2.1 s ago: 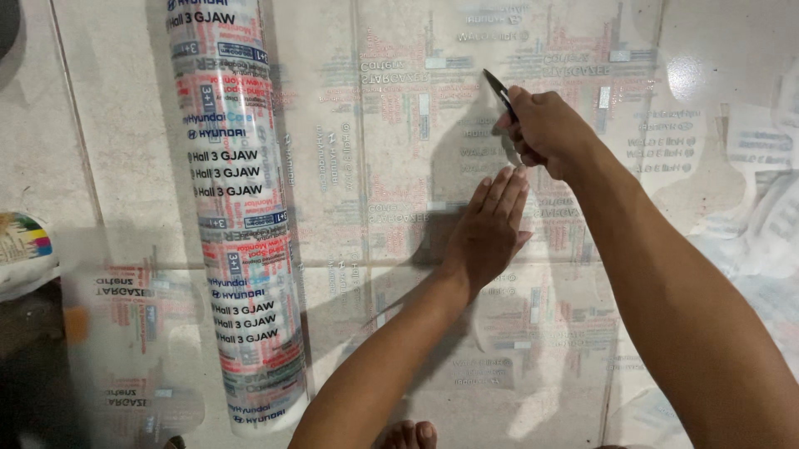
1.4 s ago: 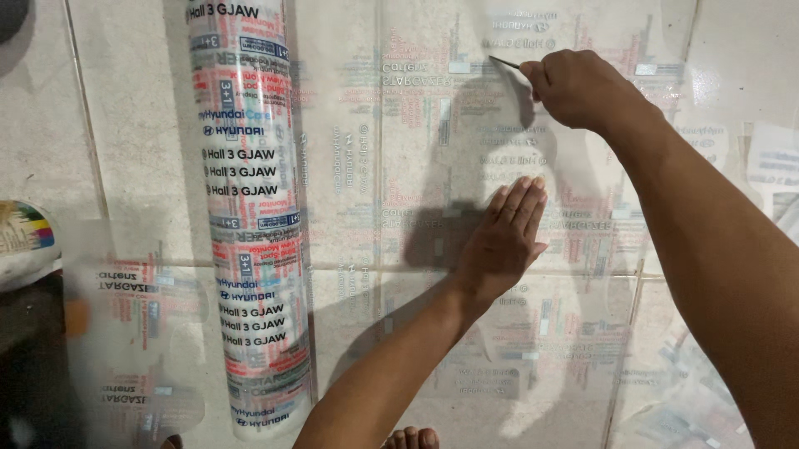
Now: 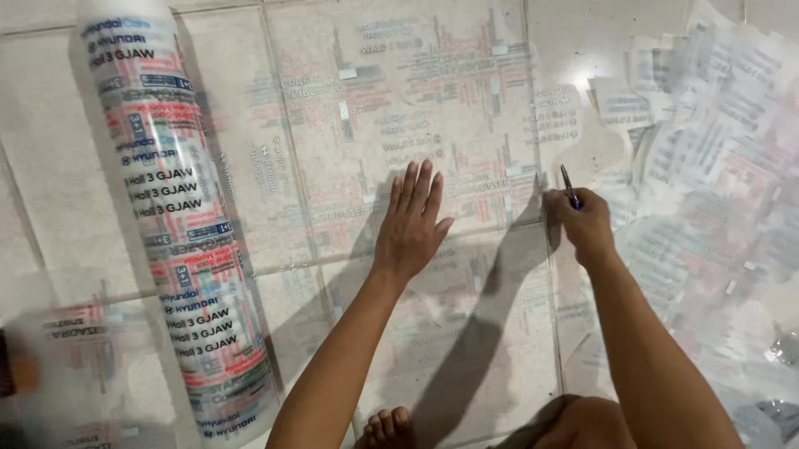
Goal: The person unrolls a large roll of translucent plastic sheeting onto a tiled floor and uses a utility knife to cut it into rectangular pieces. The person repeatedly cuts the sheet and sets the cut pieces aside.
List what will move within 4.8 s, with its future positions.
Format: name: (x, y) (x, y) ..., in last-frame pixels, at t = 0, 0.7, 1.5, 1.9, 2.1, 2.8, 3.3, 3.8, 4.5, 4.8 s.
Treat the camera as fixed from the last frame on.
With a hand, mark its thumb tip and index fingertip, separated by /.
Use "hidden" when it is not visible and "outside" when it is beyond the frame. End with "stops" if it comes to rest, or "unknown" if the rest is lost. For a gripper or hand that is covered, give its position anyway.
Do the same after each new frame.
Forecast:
roll of printed translucent plastic film: (177, 218) (177, 218) (197, 237) (200, 217) (190, 214) (244, 217) (210, 205) (195, 220) stops
small blue-handled snips: (571, 191) outside (499, 356) (495, 373) (541, 370) (637, 368) (632, 343) (621, 348) (470, 420) (458, 409)
wavy-edged translucent printed film piece: (472, 193) (747, 250) (696, 283) hidden hidden hidden hidden hidden hidden hidden
left hand: (454, 228)/(440, 186) (459, 340)/(455, 302) outside (219, 438)/(193, 439) (221, 447)/(208, 442) (266, 436)/(239, 444) (228, 426)/(224, 414) outside (439, 418)/(431, 377) (435, 419)/(433, 378)
right hand: (558, 201)/(559, 209) (794, 251)/(792, 263) (490, 372)/(491, 372) (481, 385)/(495, 409) (523, 379)/(528, 398) (615, 373)/(615, 390) (614, 355)/(625, 375) (598, 360)/(604, 352) (471, 419)/(453, 420) (462, 412)/(449, 425)

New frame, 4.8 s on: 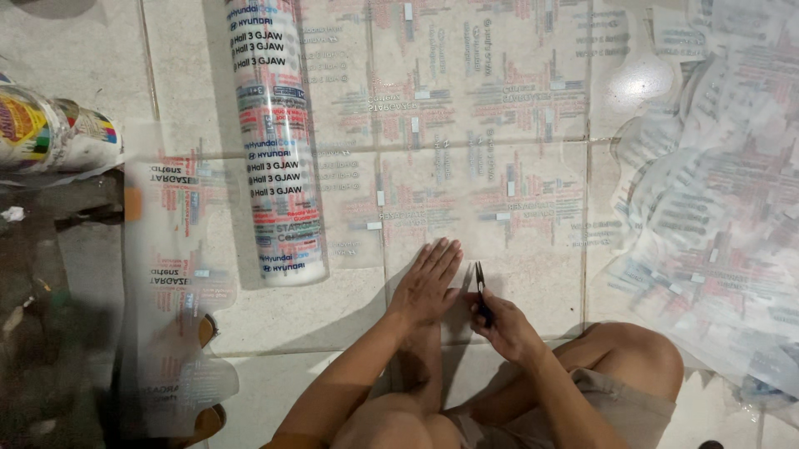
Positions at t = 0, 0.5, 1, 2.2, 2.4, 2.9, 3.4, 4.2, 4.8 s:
small blue-handled snips: (482, 292) (474, 275) (473, 243) (463, 117) (465, 98) (459, 23) outside (592, 157) (613, 94)
left hand: (460, 295)/(463, 258) (455, 295)/(465, 257) (454, 296)/(459, 260) (449, 273)/(463, 242) (447, 270)/(461, 240) (449, 267)/(461, 239) (450, 258)/(458, 234) (469, 274)/(472, 238) (476, 281)/(480, 243)
right hand: (486, 295)/(472, 305) (479, 282)/(463, 298) (478, 251)/(470, 275) (470, 125)/(462, 149) (470, 105)/(462, 128) (467, 32)/(456, 54) outside (583, 161)/(583, 172) (593, 109)/(603, 124)

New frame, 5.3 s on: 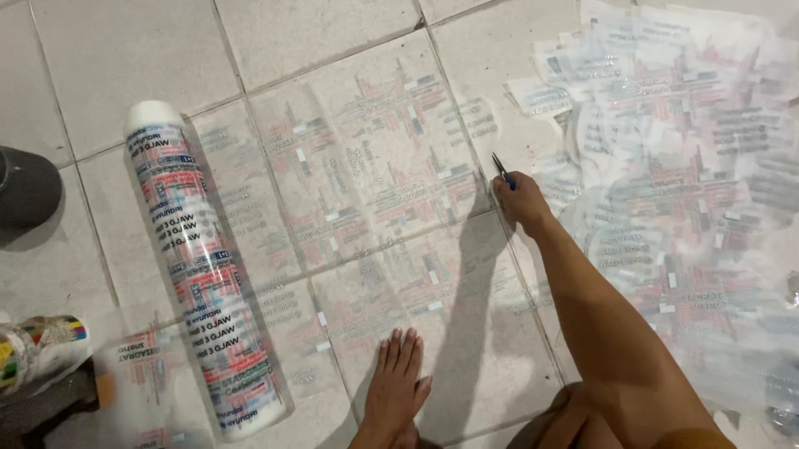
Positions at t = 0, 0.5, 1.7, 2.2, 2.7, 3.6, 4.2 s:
roll of printed translucent plastic film: (200, 268) (200, 268) (200, 268) (203, 263) (223, 254) (235, 254) (237, 269)
small blue-handled snips: (504, 173) (491, 175) (443, 335) (427, 334) (506, 319) (571, 302) (517, 370)
straight-cut translucent printed film piece: (434, 206) (425, 213) (624, 225) hidden hidden hidden hidden
left hand: (432, 385)/(422, 346) (430, 387)/(423, 349) outside (236, 426)/(221, 421) (278, 409)/(278, 406) (278, 392)/(285, 390) (396, 430)/(393, 429)
right hand: (498, 187)/(503, 200) (488, 190)/(495, 203) (433, 346)/(434, 340) (419, 349)/(429, 358) (492, 338)/(505, 349) (555, 314)/(567, 327) (516, 385)/(511, 368)

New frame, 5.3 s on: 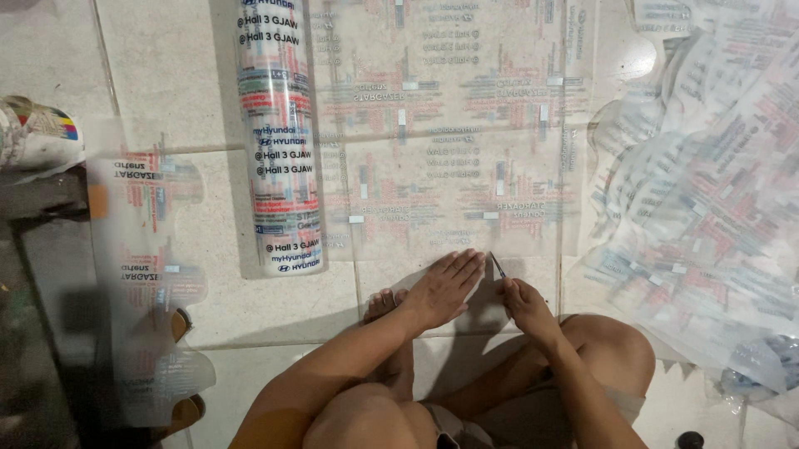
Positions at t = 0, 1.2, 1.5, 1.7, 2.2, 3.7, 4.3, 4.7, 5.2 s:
small blue-handled snips: (502, 273) (475, 232) (463, 218) (457, 206) (439, 189) (427, 132) (447, 96) (467, 78) (491, 46)
left hand: (467, 315)/(484, 274) (471, 310)/(472, 282) (470, 314)/(481, 277) (469, 314)/(482, 273) (465, 311)/(480, 272) (455, 292)/(479, 261) (462, 309)/(476, 271) (465, 307)/(481, 262) (477, 272)/(481, 229)
right hand: (507, 284)/(496, 300) (482, 242)/(492, 260) (471, 229)/(466, 250) (466, 217)/(462, 239) (450, 202)/(459, 218) (433, 142)/(412, 142) (454, 108)/(433, 120) (475, 89)/(454, 92) (501, 53)/(484, 77)

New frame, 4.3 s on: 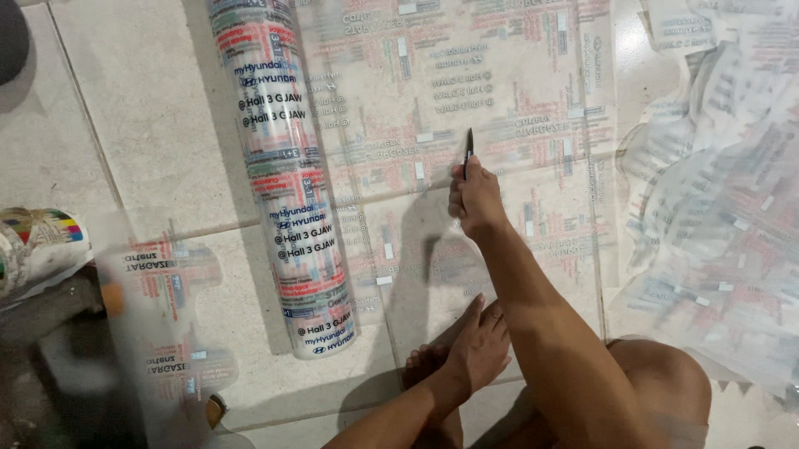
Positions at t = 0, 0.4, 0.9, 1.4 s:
small blue-handled snips: (468, 152) (488, 131) (510, 96) (508, 85)
left hand: (508, 365)/(518, 323) (512, 363)/(522, 315) (523, 332)/(521, 285) (506, 158)/(492, 113)
right hand: (476, 164)/(457, 180) (496, 140)/(476, 149) (522, 103)/(506, 128) (517, 91)/(501, 118)

